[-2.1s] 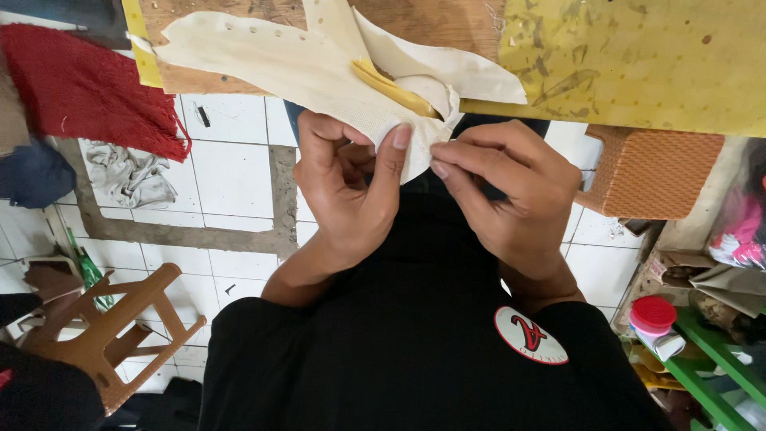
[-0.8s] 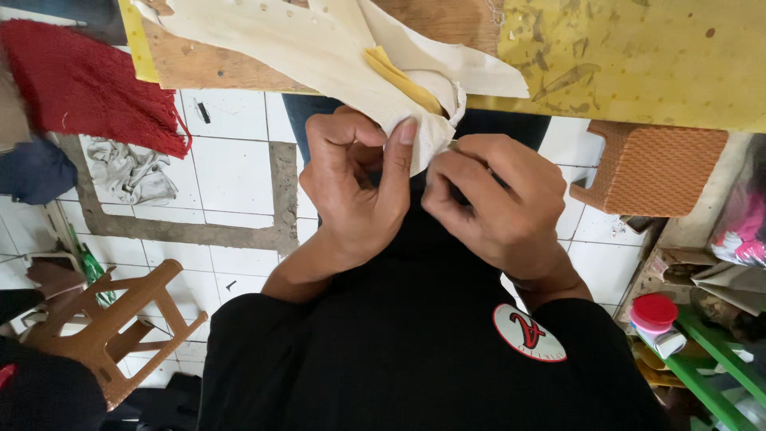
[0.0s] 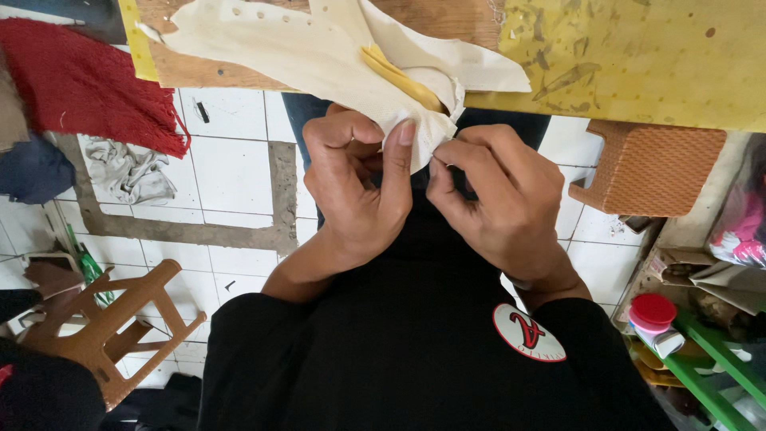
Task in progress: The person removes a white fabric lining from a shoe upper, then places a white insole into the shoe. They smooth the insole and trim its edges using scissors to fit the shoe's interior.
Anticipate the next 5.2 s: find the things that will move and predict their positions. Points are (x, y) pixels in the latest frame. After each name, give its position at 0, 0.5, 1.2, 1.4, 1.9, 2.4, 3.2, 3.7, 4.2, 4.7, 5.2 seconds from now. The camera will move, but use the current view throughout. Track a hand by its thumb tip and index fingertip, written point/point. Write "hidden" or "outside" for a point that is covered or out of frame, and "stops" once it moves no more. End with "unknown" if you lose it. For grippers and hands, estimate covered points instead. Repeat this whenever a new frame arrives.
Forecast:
cream shoe upper with eyelets and white lining: (377, 78) (379, 78) (396, 90) (405, 100) (432, 159) (434, 180) (376, 213) (348, 205) (338, 198) (354, 186) (351, 169)
left hand: (405, 130)/(369, 139) (410, 132)/(374, 146) (413, 137)/(415, 141) (400, 131)/(410, 128) (434, 174)/(417, 155) (431, 192)/(416, 186) (354, 211)/(362, 214) (319, 203)/(332, 206) (306, 197)/(329, 198) (336, 179)/(350, 182) (335, 168)/(337, 185)
right hand: (441, 152)/(441, 156) (438, 149)/(439, 145) (467, 141)/(462, 153) (464, 159)/(463, 143) (444, 169)/(459, 159) (444, 187)/(493, 110) (406, 184)/(398, 118) (419, 191)/(427, 98) (435, 113)/(443, 71) (385, 162)/(413, 71) (381, 147)/(441, 100)

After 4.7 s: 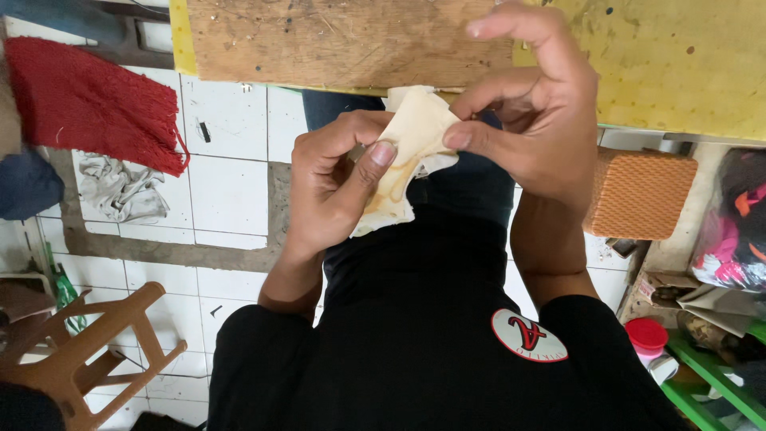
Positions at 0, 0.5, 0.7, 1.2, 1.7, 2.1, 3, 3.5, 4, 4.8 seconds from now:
cream shoe upper with eyelets and white lining: (407, 150) (408, 130) (414, 124) (421, 135) (415, 141) (412, 143) (421, 120) (415, 127) (420, 105) (422, 112)
left hand: (389, 144)/(398, 151) (392, 131)/(388, 152) (404, 137)/(405, 144) (401, 144)/(403, 149) (385, 146)/(377, 169) (385, 142)/(381, 161) (406, 117)/(369, 65) (393, 102)/(337, 45) (394, 93)/(342, 28) (402, 93)/(355, 27)
right hand: (441, 124)/(472, 40) (432, 116)/(511, 49) (435, 118)/(512, 51) (489, 97)/(558, 91) (463, 115)/(521, 51) (505, 99)/(518, 99) (464, 116)/(483, 79) (431, 171)/(444, 156) (404, 211)/(414, 182) (421, 190)/(439, 149)

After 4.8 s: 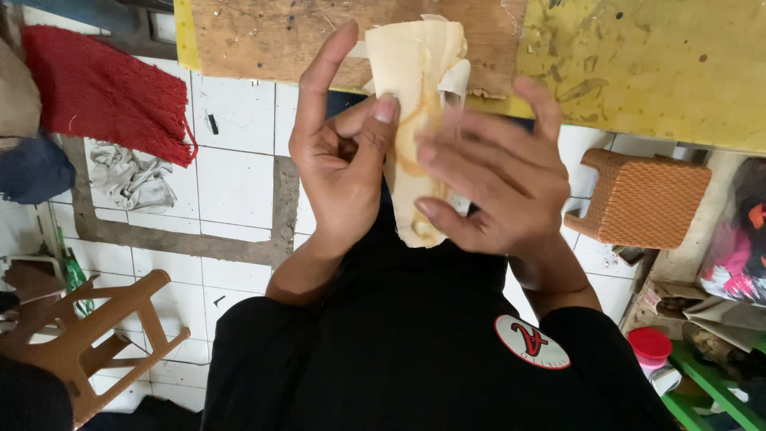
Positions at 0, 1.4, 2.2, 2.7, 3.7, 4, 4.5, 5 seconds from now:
cream shoe upper with eyelets and white lining: (415, 120) (426, 137) (418, 135) (420, 151) (423, 137) (426, 125) (448, 90) (457, 76)
left hand: (394, 101)/(349, 32) (411, 135)/(398, 83) (415, 132)/(379, 67) (420, 135)/(381, 74) (409, 125)/(373, 43) (447, 166)/(406, 51) (335, 99)/(309, 57) (320, 108)/(291, 60)
right hand: (412, 198)/(432, 157) (462, 98)/outside (448, 94)/(451, 92) (462, 99)/(466, 111) (479, 101)/(540, 6) (434, 100)/(494, 7) (582, 20)/outside (607, 9)/outside

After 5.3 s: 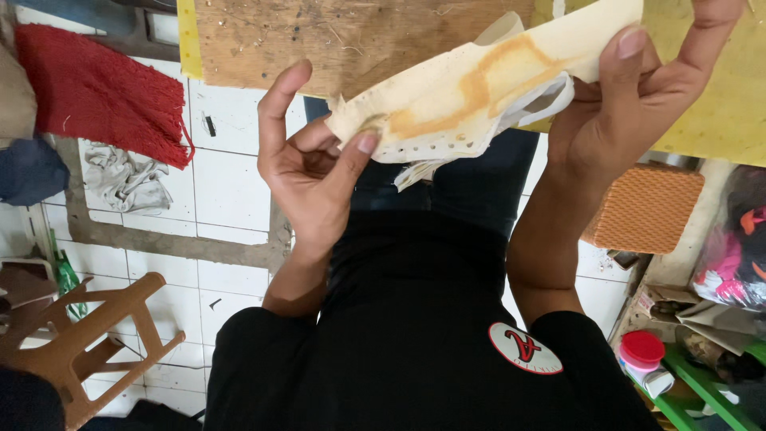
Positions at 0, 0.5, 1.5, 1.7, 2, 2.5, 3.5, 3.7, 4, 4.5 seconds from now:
cream shoe upper with eyelets and white lining: (473, 91) (484, 94) (475, 83) (473, 85) (465, 87) (466, 88) (463, 87) (464, 89) (458, 83) (465, 83)
left hand: (365, 135)/(299, 69) (406, 129)/(320, 29) (452, 121)/(324, 30) (454, 119)/(324, 32) (455, 126)/(327, 41) (453, 122)/(352, 34) (454, 125)/(353, 39) (460, 129)/(360, 42) (445, 118)/(343, 40) (453, 126)/(356, 42)
right hand: (628, 34)/outside (630, 50)/(672, 19) (587, 76)/(670, 46) (509, 136)/(519, 129) (475, 129)/(497, 122) (487, 123)/(481, 139) (487, 129)/(474, 138) (489, 136)/(484, 137) (521, 137)/(521, 138) (482, 133)/(552, 142)

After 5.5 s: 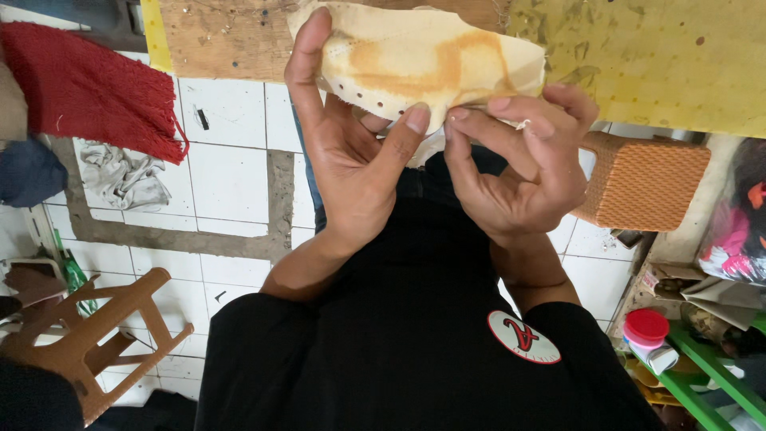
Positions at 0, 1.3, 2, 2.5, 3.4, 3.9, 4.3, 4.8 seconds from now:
cream shoe upper with eyelets and white lining: (431, 66) (459, 117) (393, 55) (473, 4) outside stops
white insole-shaped piece: hidden outside outside outside outside (316, 72) (321, 80) (343, 78)
left hand: (422, 110)/(318, 22) (451, 191)/(391, 97) (351, 106)/(338, 111) outside outside outside (212, 2)/outside (306, 68)/(291, 38)
right hand: (453, 116)/(533, 127) (456, 165)/(491, 94) (396, 99)/(398, 6) outside outside outside (354, 8)/outside (370, 57)/(362, 32)

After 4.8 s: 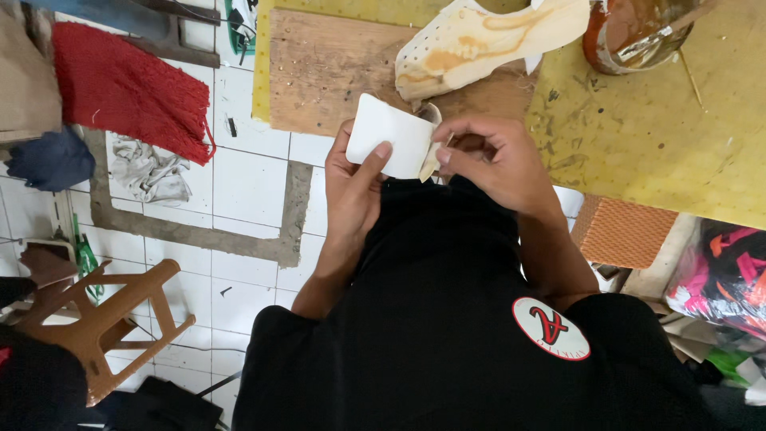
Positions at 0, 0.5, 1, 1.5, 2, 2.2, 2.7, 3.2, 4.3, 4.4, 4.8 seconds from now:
white insole-shaped piece: (395, 139) (404, 160) (443, 152) (450, 140) (459, 137) (458, 135) (456, 131) (459, 134) stops
left hand: (384, 147)/(374, 123) (399, 168)/(393, 151) (428, 143)/(410, 100) (435, 182)/(383, 157) (433, 183)/(401, 151) (427, 172)/(417, 158) (433, 85)/(447, 85) (448, 172)/(444, 168) (452, 156)/(463, 123) (452, 160)/(466, 116) (446, 159)/(459, 104)
right hand: (437, 155)/(432, 136) (466, 165)/(468, 122) (447, 157)/(459, 118) (466, 118)/(473, 112) (482, 92)/(489, 91) (483, 88)/(491, 83) (486, 82)/(500, 79) (482, 91)/(495, 91) (485, 84)/(490, 88) stops

